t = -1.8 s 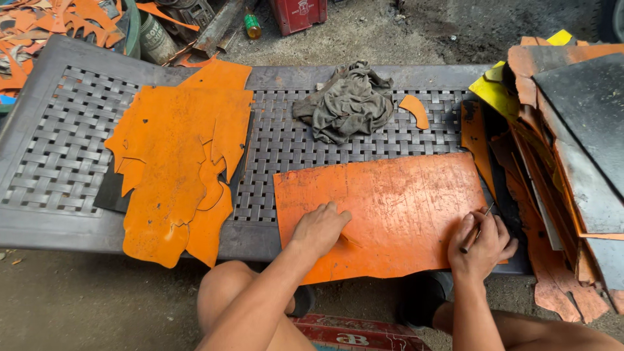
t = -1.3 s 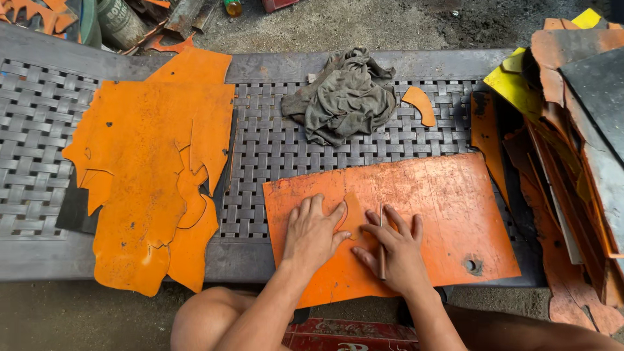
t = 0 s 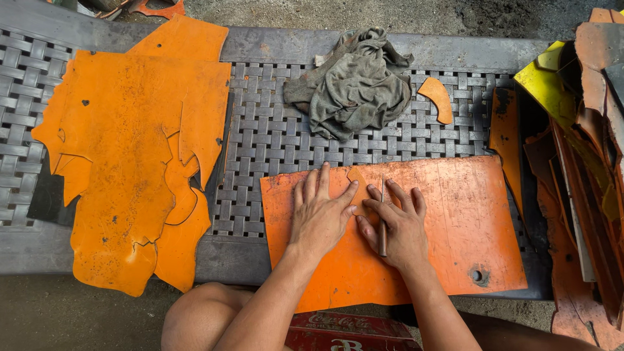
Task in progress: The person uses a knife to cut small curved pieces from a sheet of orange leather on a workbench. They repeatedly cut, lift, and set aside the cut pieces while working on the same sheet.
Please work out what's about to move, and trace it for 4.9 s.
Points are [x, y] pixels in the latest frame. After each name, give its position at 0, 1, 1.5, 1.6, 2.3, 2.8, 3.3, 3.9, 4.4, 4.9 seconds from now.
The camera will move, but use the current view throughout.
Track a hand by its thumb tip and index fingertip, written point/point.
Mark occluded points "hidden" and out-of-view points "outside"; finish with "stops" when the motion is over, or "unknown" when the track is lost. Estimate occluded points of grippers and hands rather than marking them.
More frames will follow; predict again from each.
wooden-handled pointed knife tool: [382, 224] [382, 225] [382, 225] [382, 225] [380, 223] [405, 161] [402, 162] [400, 167] [392, 240] [388, 256]
left hand: [354, 207]/[355, 185] [347, 203]/[355, 185] [347, 204]/[355, 185] [346, 204]/[354, 186] [351, 214]/[353, 187] [344, 207]/[357, 184] [342, 211]/[354, 187] [345, 208]/[357, 183] [338, 208]/[355, 183] [361, 192]/[363, 195]
right hand: [359, 219]/[367, 202] [360, 219]/[367, 203] [358, 220]/[366, 205] [359, 220]/[366, 204] [359, 221]/[365, 201] [384, 152]/[374, 164] [382, 153]/[373, 165] [378, 159]/[372, 172] [381, 221]/[382, 237] [370, 235]/[365, 236]

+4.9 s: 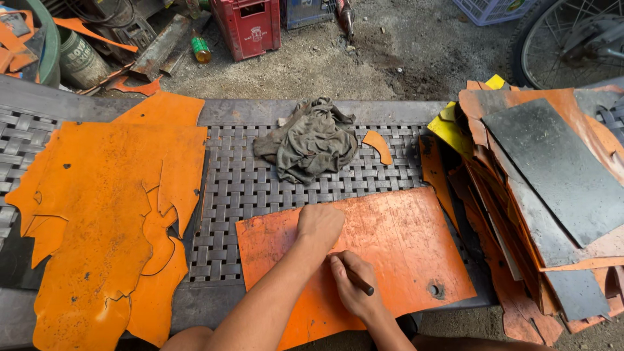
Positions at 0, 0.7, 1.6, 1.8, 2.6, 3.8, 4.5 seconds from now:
wooden-handled pointed knife tool: [353, 276] [394, 255] [315, 204] [315, 203] [296, 213] [308, 179] [435, 217]
small curved orange template piece: hidden hidden [331, 235] [326, 236] [327, 235] [324, 228] [326, 223]
left hand: [325, 225]/[327, 227] [327, 227]/[329, 231] [351, 229]/[341, 225] [351, 233]/[341, 226] [347, 235]/[337, 222] [342, 237]/[333, 227] [331, 259]/[324, 250]
right hand: [335, 258]/[331, 260] [378, 236]/[379, 248] [303, 218]/[314, 220] [303, 219]/[314, 220] [290, 212]/[301, 210] [295, 186]/[308, 196] [416, 202]/[417, 202]

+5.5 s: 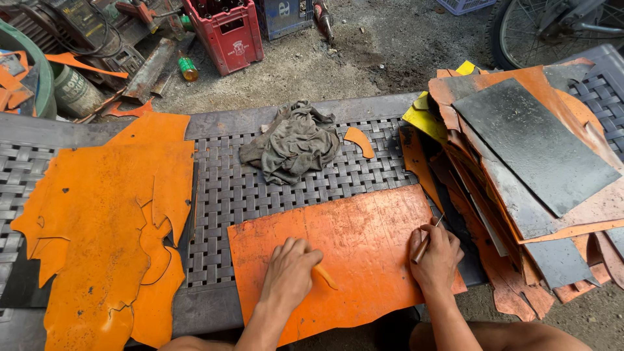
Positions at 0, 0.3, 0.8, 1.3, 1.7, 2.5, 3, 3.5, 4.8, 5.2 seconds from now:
wooden-handled pointed knife tool: [427, 241] [431, 242] [363, 254] [358, 245] stops
small curved orange template piece: [324, 275] [322, 257] [330, 232] [334, 221] stops
left hand: [303, 265]/[316, 263] [314, 259]/[314, 246] [331, 249]/[326, 228] [336, 240]/[325, 216] [335, 241]/[325, 218] [334, 240]/[325, 218] [332, 239]/[324, 217] [332, 239]/[324, 217] [320, 237]/[324, 217] [320, 235]/[325, 219]
right hand: [414, 234]/[422, 228] [419, 235]/[429, 227] [347, 255]/[347, 237] [340, 248]/[342, 227] [340, 247]/[341, 226] [337, 246]/[340, 225] stops

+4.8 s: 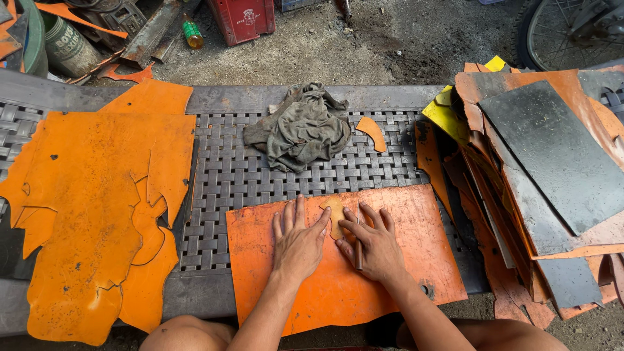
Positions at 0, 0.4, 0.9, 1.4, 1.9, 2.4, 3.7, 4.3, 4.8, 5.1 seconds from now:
wooden-handled pointed knife tool: [359, 243] [359, 242] [358, 243] [357, 243] [356, 244] [356, 244] [359, 241] [358, 244] [396, 207] [379, 172]
left hand: [322, 231]/[328, 211] [323, 229]/[329, 212] [322, 231]/[329, 212] [332, 235]/[328, 210] [323, 233]/[331, 211] [318, 234]/[331, 212] [328, 215]/[325, 218] [322, 222]/[325, 220] [325, 227]/[328, 223] [326, 232]/[332, 212]
right hand: [339, 240]/[343, 221] [336, 241]/[341, 221] [337, 241]/[342, 222] [338, 240]/[341, 222] [340, 240]/[341, 222] [339, 238]/[340, 220] [338, 241]/[343, 223] [336, 242]/[342, 225] [387, 187]/[371, 189] [362, 161]/[355, 183]

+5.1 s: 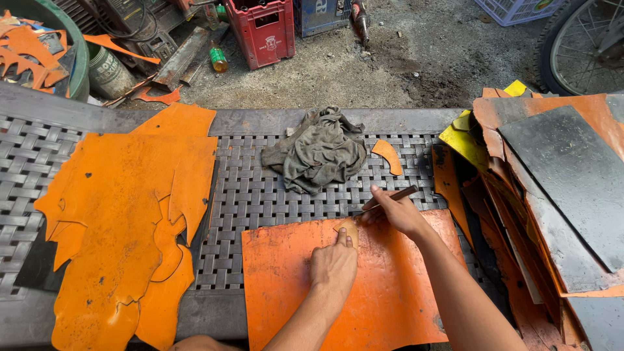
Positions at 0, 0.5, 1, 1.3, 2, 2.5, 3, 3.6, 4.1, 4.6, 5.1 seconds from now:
wooden-handled pointed knife tool: [392, 199] [383, 198] [381, 199] [380, 202] [393, 295] [351, 314] [373, 304] [346, 220] [340, 218] [302, 237] [339, 197]
small curved orange template piece: [349, 232] [349, 235] [350, 235] [350, 236] [349, 237] hidden hidden [352, 256] [345, 254] [342, 261] [342, 243]
left hand: [338, 259]/[345, 238] [338, 257]/[345, 234] [333, 263]/[345, 236] [335, 261]/[346, 235] [339, 249]/[337, 243] [351, 241]/[352, 244] [346, 248]/[345, 247] [350, 251]/[349, 247] stops
right hand: [375, 187]/[368, 209] [365, 190]/[363, 210] [363, 192]/[361, 212] [360, 195]/[358, 213] [374, 270]/[366, 284] [342, 294]/[342, 278] [368, 284]/[366, 280] [327, 231]/[343, 236] [324, 231]/[339, 235] [293, 242]/[301, 236] [325, 195]/[331, 200]

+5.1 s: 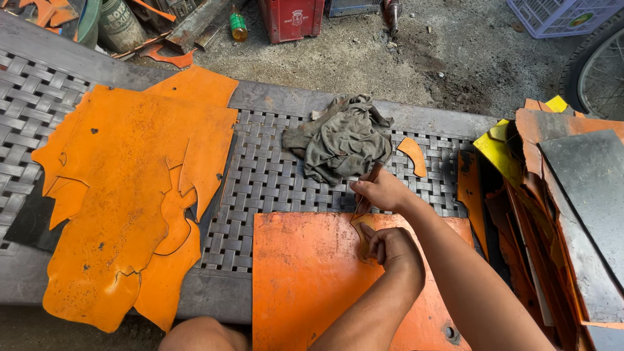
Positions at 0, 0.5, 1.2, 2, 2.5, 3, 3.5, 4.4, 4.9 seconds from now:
wooden-handled pointed knife tool: [368, 188] [403, 172] [466, 272] [421, 295] [411, 277] stops
small curved orange template piece: [364, 236] [361, 236] [339, 281] [369, 269] [392, 241] stops
left hand: [374, 248]/[370, 230] [374, 249]/[367, 227] [336, 305]/[325, 268] [366, 286]/[365, 258] [389, 260]/[389, 236] [387, 257]/[386, 236] [386, 258]/[386, 235] [379, 251]/[385, 233] [377, 250]/[385, 237]
right hand: [354, 185]/[357, 191] [394, 179]/[407, 186] [456, 261]/[473, 255] [404, 289]/[405, 277] [391, 271]/[397, 254] stops

